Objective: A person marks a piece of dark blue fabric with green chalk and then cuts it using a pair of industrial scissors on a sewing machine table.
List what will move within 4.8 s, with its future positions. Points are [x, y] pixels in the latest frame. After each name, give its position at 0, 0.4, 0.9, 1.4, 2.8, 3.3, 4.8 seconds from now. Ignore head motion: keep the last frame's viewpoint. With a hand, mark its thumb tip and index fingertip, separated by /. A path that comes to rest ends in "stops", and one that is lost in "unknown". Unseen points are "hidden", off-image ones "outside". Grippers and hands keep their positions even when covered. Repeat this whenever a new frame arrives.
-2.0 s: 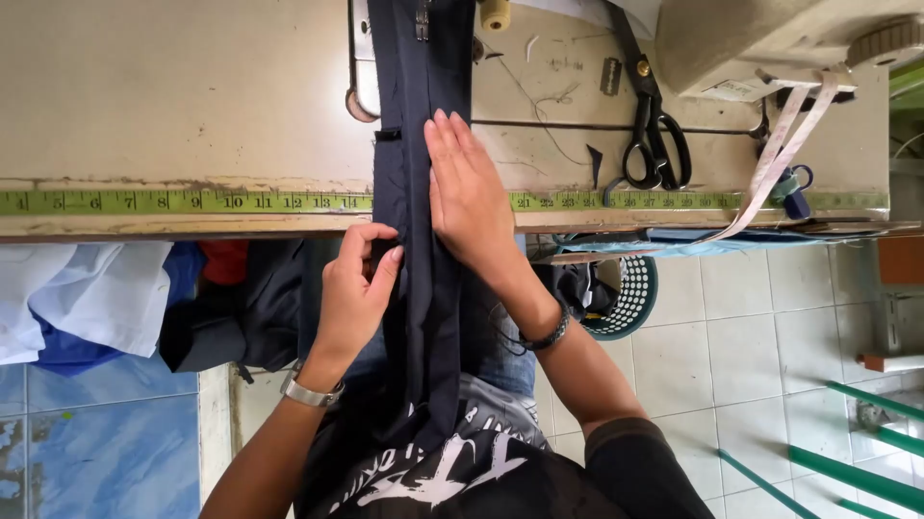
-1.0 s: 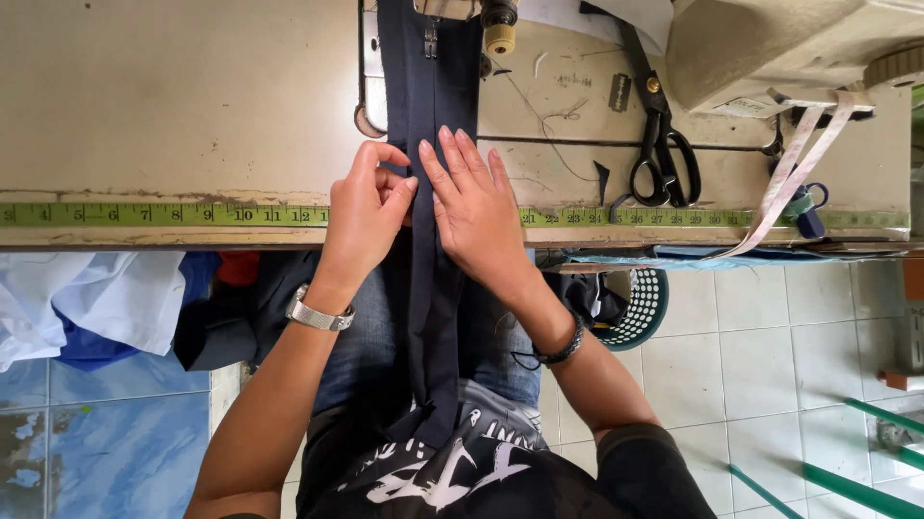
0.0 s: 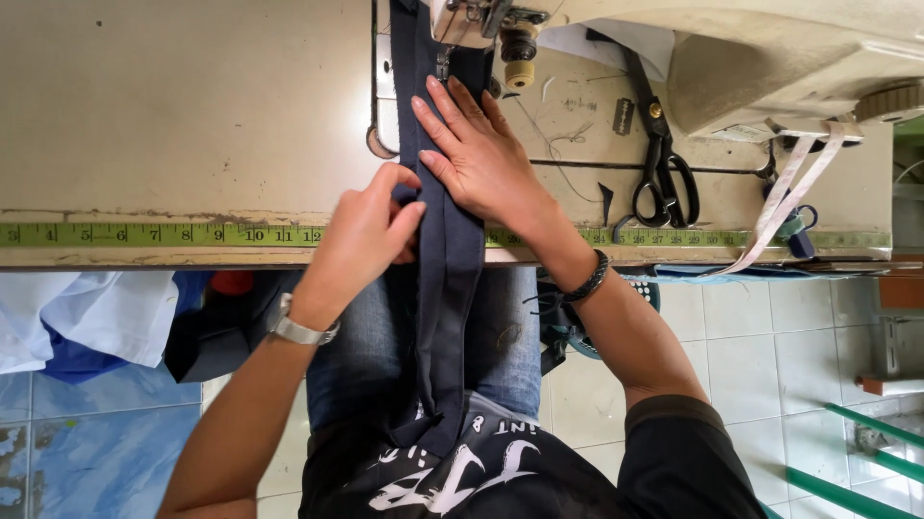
dark navy fabric strip: [445, 228] [436, 216] [431, 191] [432, 167] [436, 185] [443, 199] [441, 161]
left hand: [420, 208]/[417, 195] [417, 94]/[419, 99] [404, 145]/[433, 131] [404, 152]/[434, 121] [406, 176]/[416, 157] [420, 228]/[415, 187] [419, 136]/[442, 99]
right hand: [423, 154]/[416, 100] [418, 180]/[414, 124] [419, 229]/[415, 163] [421, 217]/[419, 154] [450, 196]/[430, 149] [452, 201]/[428, 154] [462, 176]/[447, 134]

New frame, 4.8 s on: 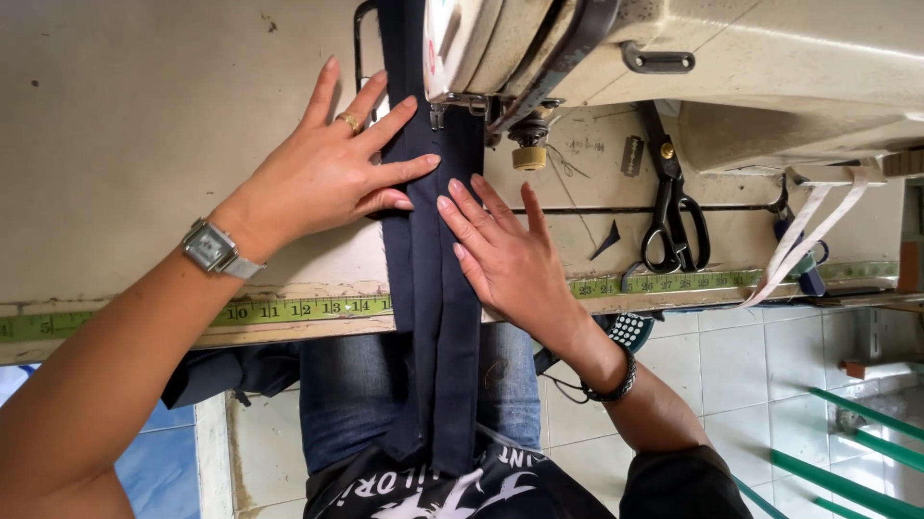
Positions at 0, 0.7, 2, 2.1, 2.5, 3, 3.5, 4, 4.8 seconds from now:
dark navy fabric strip: [433, 231] [442, 233] [456, 280] [451, 278] [443, 283] [433, 268] [444, 254] [442, 238] [431, 199]
left hand: [408, 203]/[433, 162] [421, 217]/[422, 178] [442, 351]/[414, 291] [443, 357]/[418, 302] [424, 339]/[394, 288] [360, 329]/[360, 295] [431, 235]/[448, 194] [424, 291]/[444, 231] [405, 213]/[424, 177]
right hand: [457, 244]/[439, 202] [445, 134]/[448, 126] [518, 336]/[474, 318] [495, 341]/[452, 334] [481, 355]/[447, 341] [456, 366]/[410, 350] [456, 358]/[414, 346] [489, 267]/[455, 230] [435, 274]/[418, 224]

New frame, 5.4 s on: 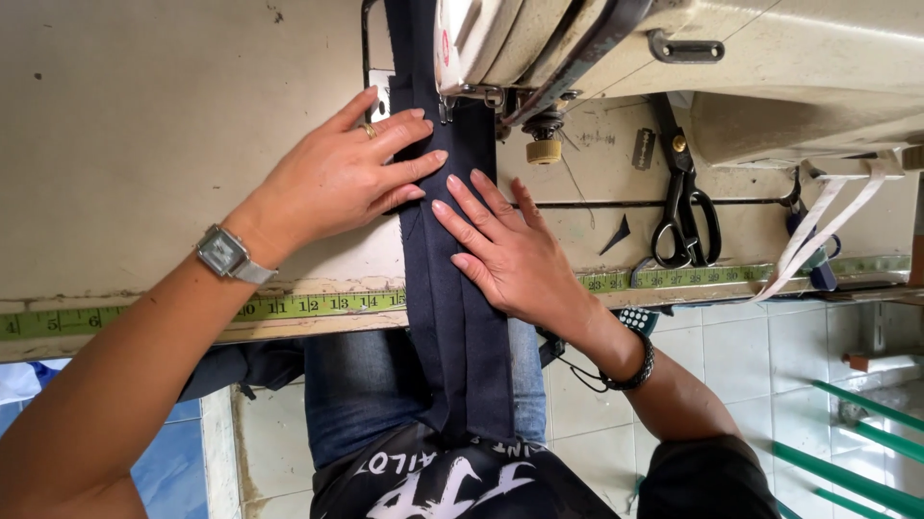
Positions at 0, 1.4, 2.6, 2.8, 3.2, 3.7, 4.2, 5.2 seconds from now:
dark navy fabric strip: [440, 180] [437, 238] [449, 239] [447, 235] [466, 233] [462, 219] [447, 186] [451, 158]
left hand: [419, 190]/[436, 159] [452, 409]/[432, 397] [409, 282]/[407, 244] [403, 282]/[401, 249] [453, 237]/[461, 213] [460, 241]/[458, 176] [404, 120]/[431, 97] [434, 86]/[429, 90]
right hand: [453, 256]/[435, 206] [451, 318]/[437, 265] [472, 360]/[440, 344] [480, 347]/[442, 338] [473, 352]/[438, 337] [493, 237]/[472, 196] [460, 270]/[431, 232] [467, 265]/[437, 229]

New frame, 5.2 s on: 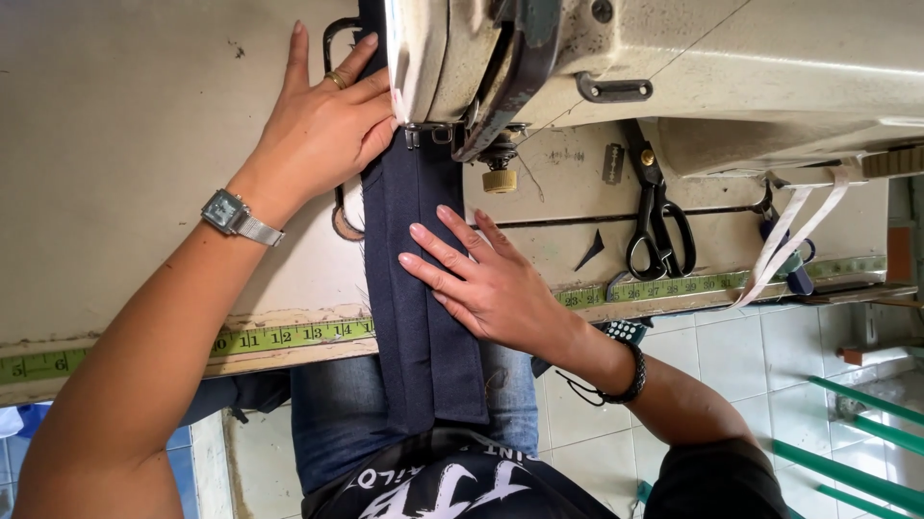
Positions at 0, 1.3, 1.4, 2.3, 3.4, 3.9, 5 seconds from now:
dark navy fabric strip: [414, 187] [404, 185] [396, 159] [408, 200] [407, 176] [401, 169] [390, 153]
left hand: [395, 116]/[391, 120] [381, 131]/[402, 79] [416, 269]/[419, 213] [390, 351]/[402, 284] [387, 246]/[412, 207] [387, 229]/[408, 188] [375, 222]/[393, 185]
right hand: [434, 293]/[401, 260] [431, 222]/[397, 187] [432, 223]/[411, 192] [422, 338]/[400, 286] [427, 345]/[400, 292] [422, 339]/[399, 279] [431, 263]/[406, 222]

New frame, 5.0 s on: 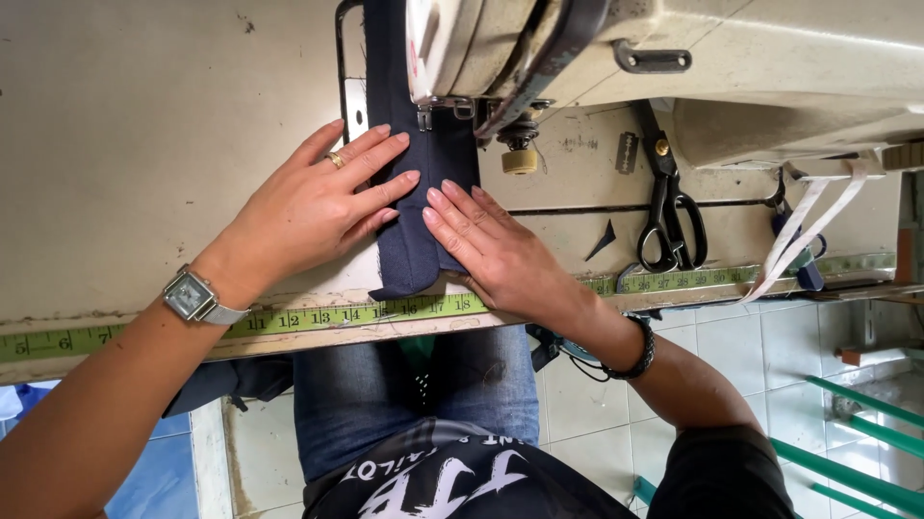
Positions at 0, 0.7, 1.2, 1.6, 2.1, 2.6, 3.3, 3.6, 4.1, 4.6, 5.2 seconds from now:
dark navy fabric strip: [411, 144] [406, 123] [397, 129] [403, 139] [405, 129] [399, 132] [392, 97] [390, 94] [388, 70] [390, 64] [388, 56]
left hand: [394, 214]/[413, 177] [392, 151]/[412, 127] [394, 258]/[406, 234] [377, 268]/[390, 243] [393, 282]/[418, 230] [393, 257]/[414, 218] [393, 203]/[411, 167] [392, 190]/[411, 153] [388, 156]/[409, 121] [383, 159]/[408, 126] [382, 161]/[409, 125]
right hand: [450, 257]/[425, 215] [444, 224]/[429, 167] [440, 271]/[427, 201] [444, 288]/[421, 227] [443, 290]/[423, 223] [444, 274]/[424, 211] [463, 195]/[447, 155] [456, 185]/[448, 144] [457, 169]/[454, 116] [494, 243]/[484, 188] [536, 308]/[523, 284]

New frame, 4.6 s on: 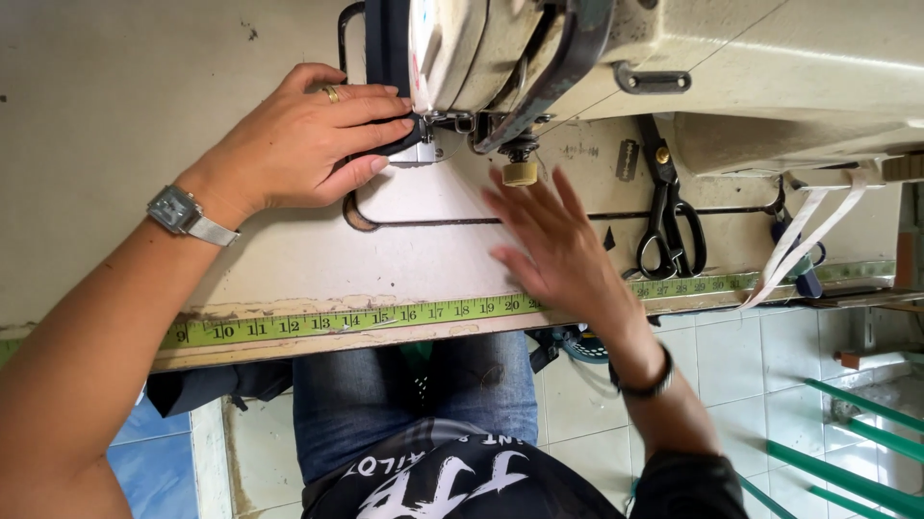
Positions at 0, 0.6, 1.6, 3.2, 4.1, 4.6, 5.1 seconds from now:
dark navy fabric strip: [390, 65] [388, 56] [355, 47] [340, 42] [323, 27] [310, 28] [309, 102]
left hand: [382, 159]/[407, 126] [381, 161]/[408, 125] [419, 177]/[418, 137] [422, 161]/[419, 121] [423, 171]/[420, 126] [402, 203]/[402, 161] [363, 233]/[364, 211]
right hand: [492, 244]/[483, 189] [533, 309]/[521, 285] [670, 282]/[627, 261] [805, 185]/[813, 166] [870, 211]/[872, 205] unknown

